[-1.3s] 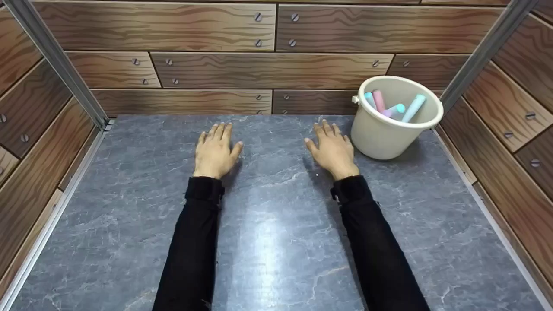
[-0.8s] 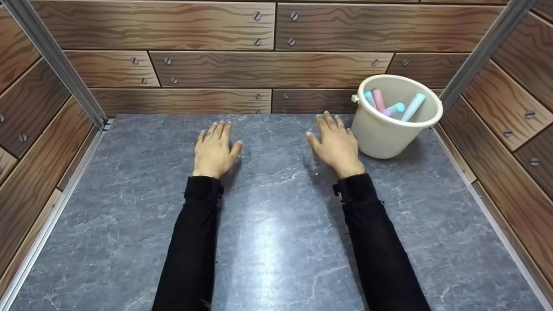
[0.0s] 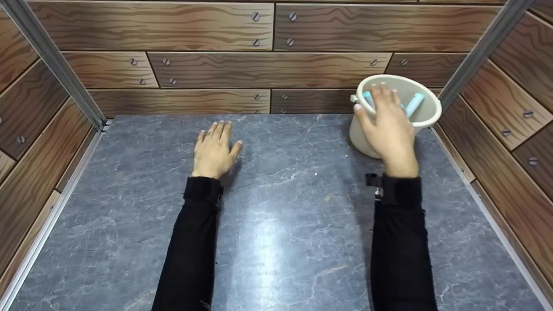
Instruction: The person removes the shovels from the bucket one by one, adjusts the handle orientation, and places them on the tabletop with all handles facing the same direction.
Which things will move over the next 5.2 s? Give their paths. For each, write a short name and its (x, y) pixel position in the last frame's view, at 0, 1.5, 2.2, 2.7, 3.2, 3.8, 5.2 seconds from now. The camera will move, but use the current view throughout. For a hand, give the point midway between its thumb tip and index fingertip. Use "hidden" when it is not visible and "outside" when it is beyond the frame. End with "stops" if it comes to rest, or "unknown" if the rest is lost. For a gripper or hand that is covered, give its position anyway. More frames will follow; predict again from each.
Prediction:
blue toy shovel with teal-tipped handle: (394, 109) (394, 109) (395, 106) (398, 103) (399, 101) (402, 94) (386, 74)
right hand: (369, 102) (400, 110) (398, 112) (407, 106) (414, 102) (422, 92) (413, 75)

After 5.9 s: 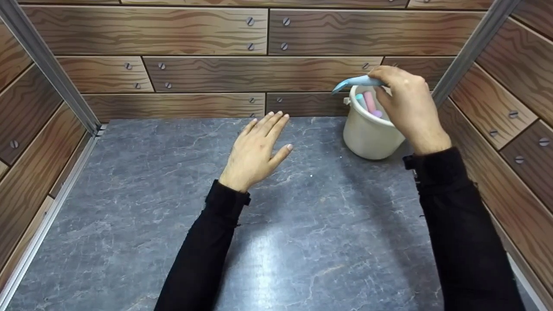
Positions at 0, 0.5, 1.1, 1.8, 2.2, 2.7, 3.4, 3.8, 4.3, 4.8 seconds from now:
blue toy shovel with teal-tipped handle: (356, 81) (339, 88) (320, 103) (302, 125) (298, 136) (292, 141) (288, 142) (277, 138) (252, 131) (225, 125)
right hand: (379, 88) (359, 97) (341, 112) (323, 134) (317, 144) (312, 150) (311, 150) (313, 151) (309, 157) (305, 168)

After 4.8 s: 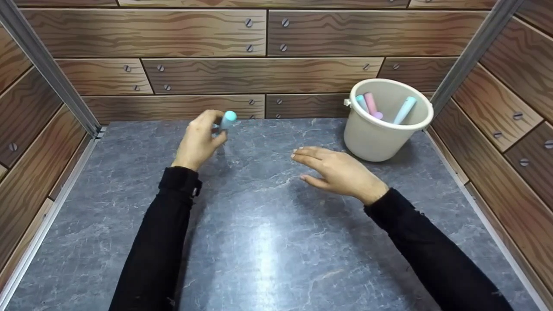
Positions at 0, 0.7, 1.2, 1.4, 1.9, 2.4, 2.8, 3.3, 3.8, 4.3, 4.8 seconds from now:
blue toy shovel with teal-tipped handle: (224, 127) (197, 124) (183, 125) (177, 126) (174, 131) (178, 138) (180, 137) (180, 137) (175, 140) stops
left hand: (235, 131) (205, 128) (191, 127) (185, 128) (180, 135) (185, 145) (190, 151) (188, 150) (207, 137) (231, 134) (255, 138)
right hand: (304, 171) (302, 178) (301, 181) (301, 182) (299, 184) (299, 185) (298, 186) (300, 181) (306, 168) (319, 154) (332, 136)

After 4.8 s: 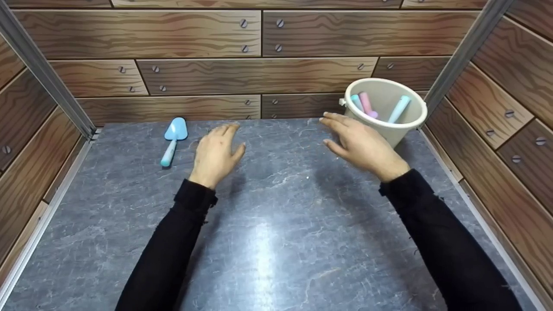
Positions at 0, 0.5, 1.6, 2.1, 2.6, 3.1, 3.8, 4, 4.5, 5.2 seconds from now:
purple toy shovel with pink handle: (372, 114) (372, 114) (372, 114) (372, 114) (373, 115) (384, 114) (392, 119) (393, 117) (392, 109) (387, 99)
left hand: (251, 138) (267, 148) (283, 159) stops
right hand: (328, 136) (340, 126) (370, 114) (376, 121) (374, 125) (387, 122) (397, 128) (398, 125) (402, 109) (403, 99)

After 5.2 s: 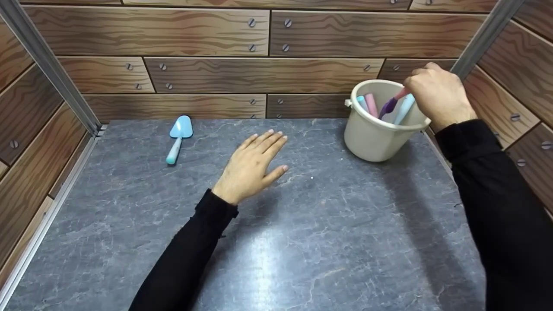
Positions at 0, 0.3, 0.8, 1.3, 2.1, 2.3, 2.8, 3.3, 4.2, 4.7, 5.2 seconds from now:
purple toy shovel with pink handle: (394, 100) (391, 95) (386, 89) (384, 83) (376, 73) (371, 73) (360, 81) (351, 90) (337, 110) (326, 121) (313, 129)
right hand: (410, 101) (410, 97) (404, 93) (407, 86) (404, 76) (398, 77) (386, 84) (378, 94) (361, 114) (352, 124) (338, 133)

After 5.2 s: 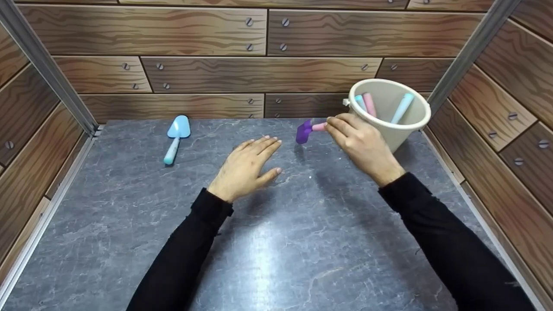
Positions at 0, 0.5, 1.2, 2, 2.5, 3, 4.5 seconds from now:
purple toy shovel with pink handle: (311, 129) (299, 136) (282, 148) (274, 157) (273, 157) (270, 150) (218, 140)
left hand: (289, 160) (287, 159) (286, 154) (289, 160) (288, 159) (279, 156) (229, 148)
right hand: (336, 132) (323, 139) (307, 149) (294, 160) (292, 159) (297, 154) (296, 163)

